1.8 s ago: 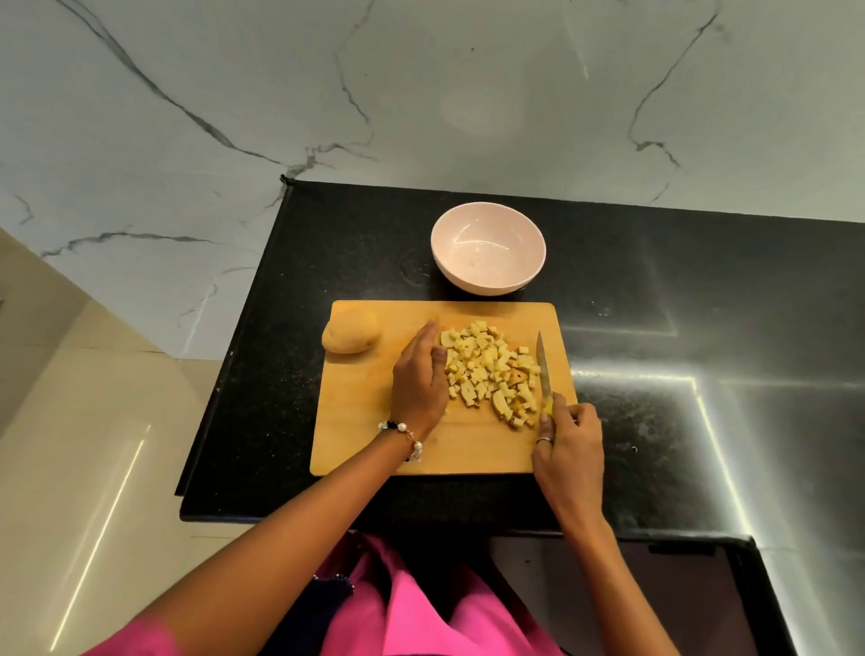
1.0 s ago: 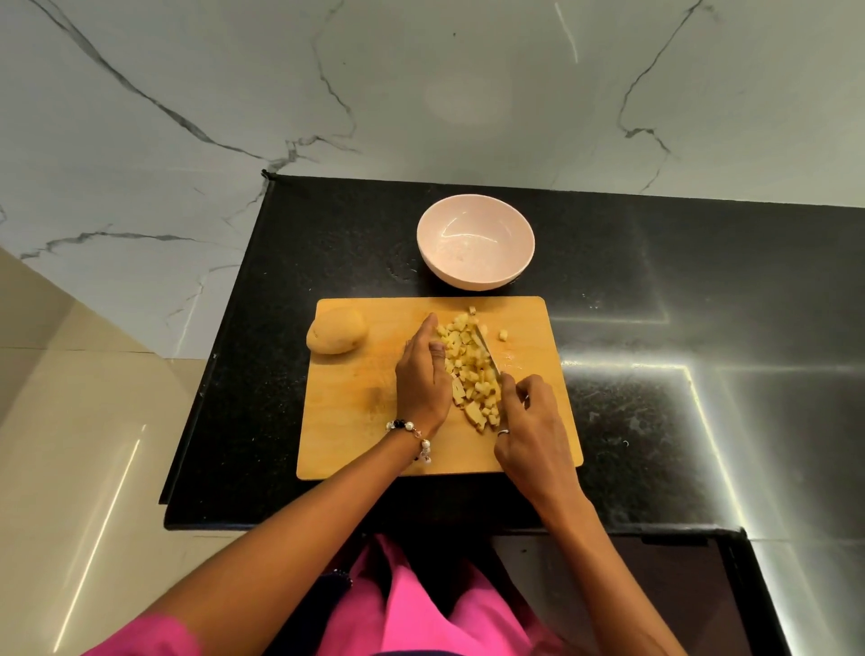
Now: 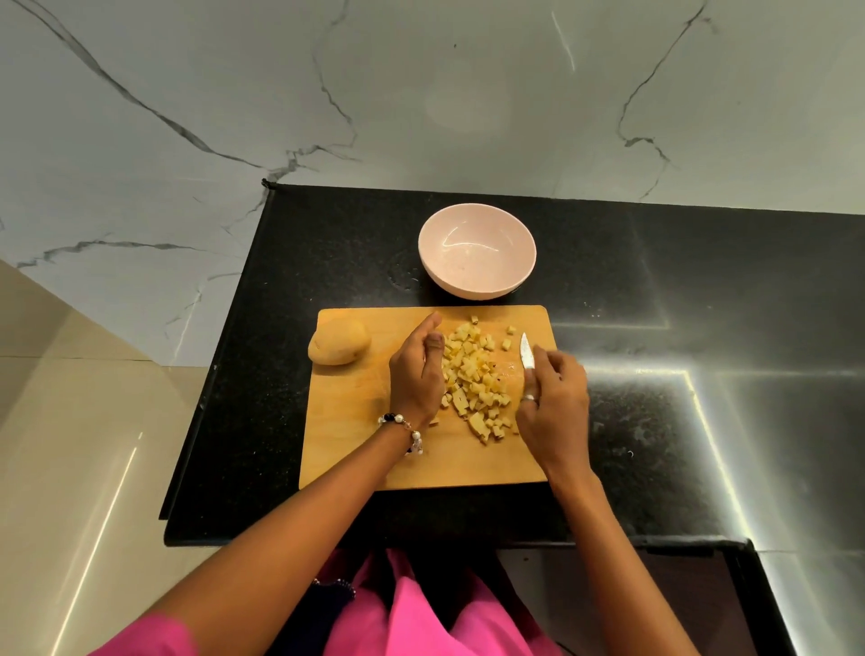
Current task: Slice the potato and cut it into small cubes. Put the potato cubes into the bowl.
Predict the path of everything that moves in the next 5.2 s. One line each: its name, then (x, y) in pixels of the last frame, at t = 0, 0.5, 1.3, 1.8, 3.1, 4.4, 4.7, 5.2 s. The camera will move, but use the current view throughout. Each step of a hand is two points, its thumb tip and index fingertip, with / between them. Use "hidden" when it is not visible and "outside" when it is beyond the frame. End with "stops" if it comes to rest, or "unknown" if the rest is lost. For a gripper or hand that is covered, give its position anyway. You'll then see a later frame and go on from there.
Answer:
yellow-handled knife: (530, 365) (545, 407) stops
handful of potato cubes: (474, 375) (460, 369) (469, 360) (472, 368) (476, 317) (474, 263) stops
left hand: (435, 329)/(436, 311) (437, 328)/(441, 310) (454, 336)/(466, 318) (449, 334)/(470, 321) (433, 280)/(473, 269) (449, 231)/(459, 228) (414, 301)/(432, 301) (420, 319)/(440, 312)
right hand: (529, 374)/(535, 350) (472, 347)/(473, 324) (475, 340)/(469, 320) (487, 336)/(470, 326) (511, 280)/(481, 269) (522, 257)/(499, 277) (469, 320)/(462, 307) (470, 374)/(461, 349)

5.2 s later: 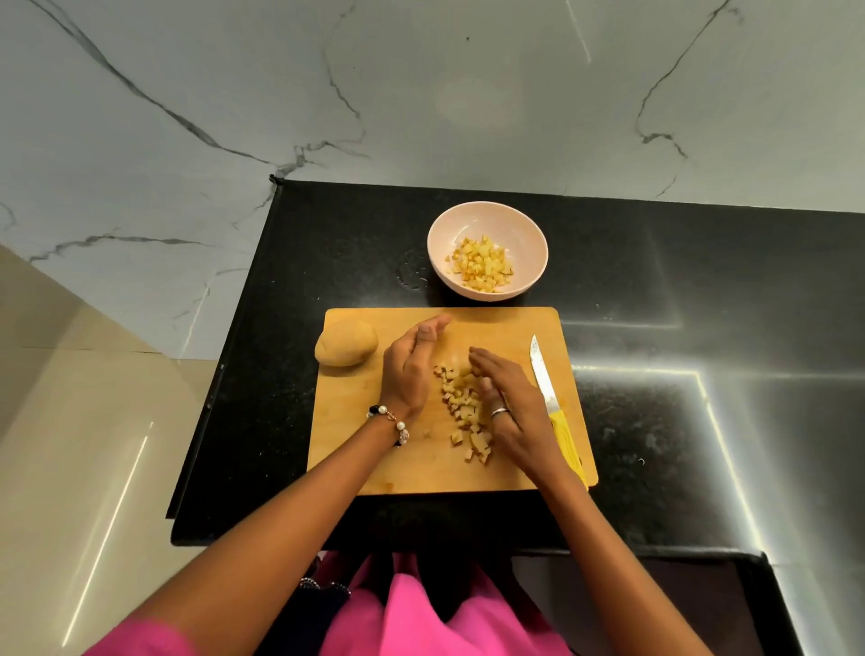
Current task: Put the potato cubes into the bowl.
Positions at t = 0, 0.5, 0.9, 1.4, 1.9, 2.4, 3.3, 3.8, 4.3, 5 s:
small handful of potato cubes: (466, 410) (439, 367) (471, 367) (472, 375) (456, 370) (491, 266) hidden hidden hidden hidden
left hand: (428, 322)/(449, 315) (411, 340)/(433, 326) (460, 338)/(461, 329) (450, 337)/(475, 330) (415, 337)/(456, 328) (450, 245)/(484, 234) (448, 188)/(483, 209) (499, 212)/(497, 197) (447, 215)/(460, 217) (403, 335)/(439, 335)
right hand: (478, 379)/(470, 353) (429, 371)/(452, 329) (488, 345)/(476, 331) (504, 345)/(473, 331) (500, 333)/(466, 320) (531, 245)/(505, 228) (548, 183)/(503, 201) (580, 173)/(530, 166) (501, 287)/(494, 276) (439, 425)/(437, 404)

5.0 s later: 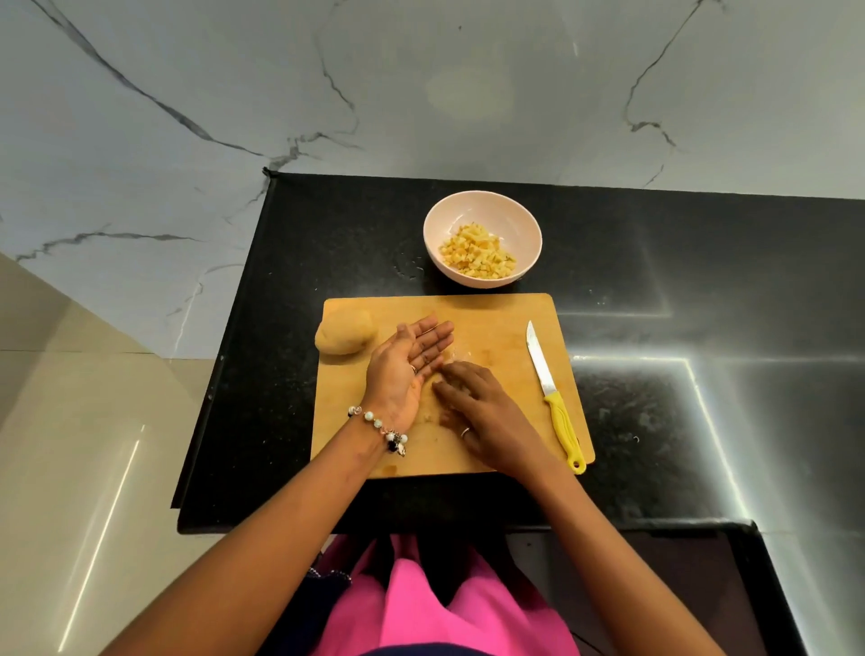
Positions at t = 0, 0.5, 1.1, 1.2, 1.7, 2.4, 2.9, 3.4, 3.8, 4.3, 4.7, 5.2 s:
left hand: (402, 321)/(438, 321) (399, 325)/(417, 313) (356, 296)/(406, 286) (356, 296)/(401, 285) (384, 318)/(401, 304) (416, 352)/(433, 330) (426, 346)/(436, 329) (422, 311)/(434, 298) (438, 320)/(445, 305) (429, 342)/(440, 330) (427, 343)/(438, 332) (422, 337)/(434, 327)
right hand: (440, 409)/(437, 389) (460, 406)/(482, 350) (403, 367)/(402, 349) (418, 366)/(414, 350) (430, 377)/(415, 351) (463, 407)/(445, 385) (481, 388)/(469, 384) (488, 244)/(483, 234) (497, 272)/(490, 264) (465, 415)/(457, 389) (485, 406)/(483, 405) (496, 280)/(493, 272)

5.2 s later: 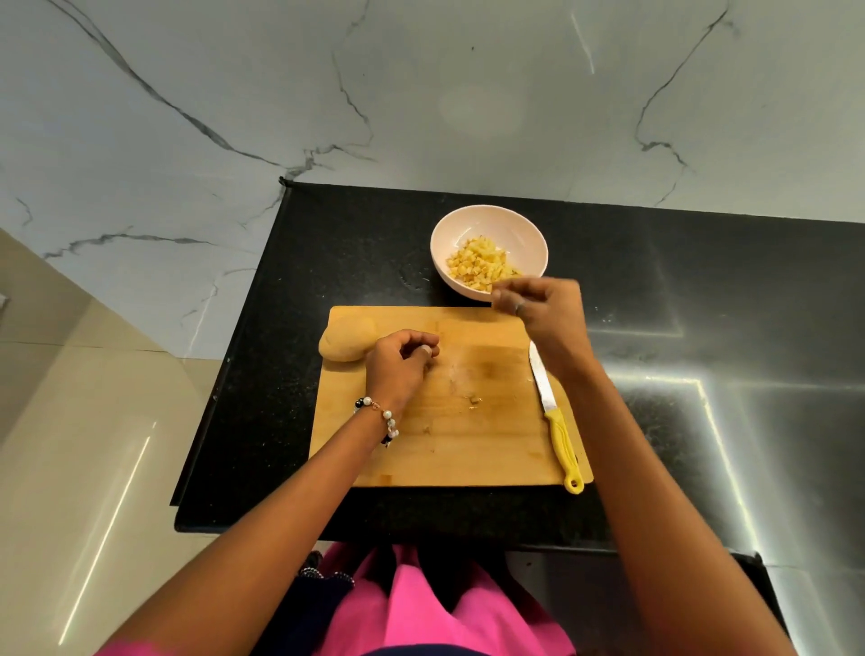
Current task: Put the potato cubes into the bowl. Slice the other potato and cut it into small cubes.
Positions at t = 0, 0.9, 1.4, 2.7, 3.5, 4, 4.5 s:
yellow-handled knife: (551, 413) (551, 413) hidden hidden (529, 401) (519, 404) (510, 392)
whole potato: (347, 339) (347, 339) (347, 339) (362, 333) (453, 356) (473, 364) (475, 365)
left hand: (424, 347)/(436, 338) (424, 345)/(436, 337) (409, 342)/(420, 332) (377, 350)/(374, 301) (464, 375)/(465, 329) (484, 382)/(488, 338) (484, 380)/(490, 334)
right hand: (498, 295)/(496, 286) (472, 393)/(464, 383) (468, 307)/(461, 295) (510, 294)/(508, 289) (517, 402)/(532, 401) (519, 416)/(530, 386) (522, 413)/(525, 369)

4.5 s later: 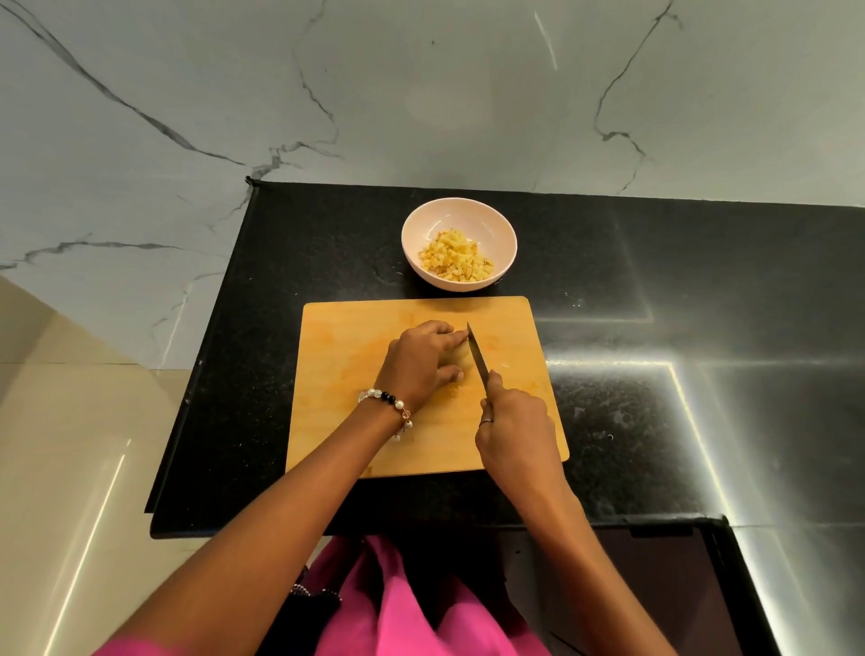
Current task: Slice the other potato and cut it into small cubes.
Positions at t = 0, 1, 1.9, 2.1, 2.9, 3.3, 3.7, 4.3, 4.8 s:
yellow-handled knife: (484, 376) (475, 406) (465, 353) (464, 351) (468, 400) (488, 379) (475, 380) (458, 368) (461, 402)
left hand: (460, 367)/(463, 322) (460, 370)/(459, 325) (455, 375)/(456, 328) (453, 372)/(456, 328) (458, 375)/(452, 325) (449, 380)/(450, 324) (452, 379)/(450, 325) stops
right hand: (496, 395)/(498, 353) (482, 453)/(489, 399) (476, 371)/(469, 369) (471, 369)/(464, 368) (477, 429)/(483, 386) (486, 393)/(496, 357) (476, 393)/(482, 399) (465, 384)/(456, 391) (464, 422)/(472, 402)

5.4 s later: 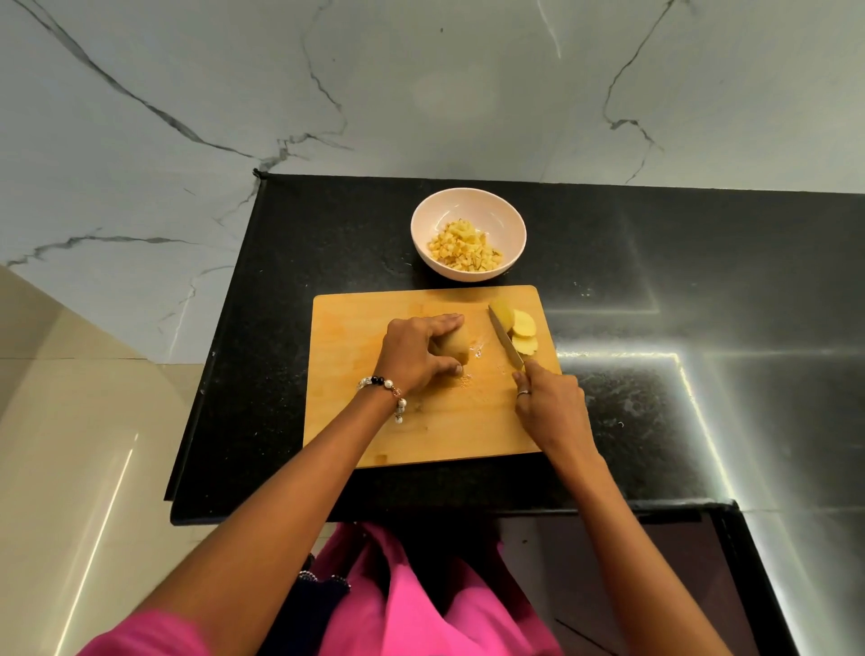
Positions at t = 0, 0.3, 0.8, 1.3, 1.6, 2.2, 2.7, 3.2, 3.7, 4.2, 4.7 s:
yellow-handled knife: (518, 363) (511, 367) (486, 365) (474, 355) (468, 344) (468, 384) (485, 384) (492, 365) (477, 362) (464, 347) (463, 353)
right hand: (520, 370)/(525, 376) (517, 364)/(503, 377) (486, 371)/(489, 385) (486, 370)/(478, 369) (476, 360)/(467, 369) (485, 409)/(476, 398) (487, 393)/(493, 381) (493, 373)/(494, 387) (482, 376)/(482, 372) (467, 360)/(458, 365) (468, 368)/(455, 367)

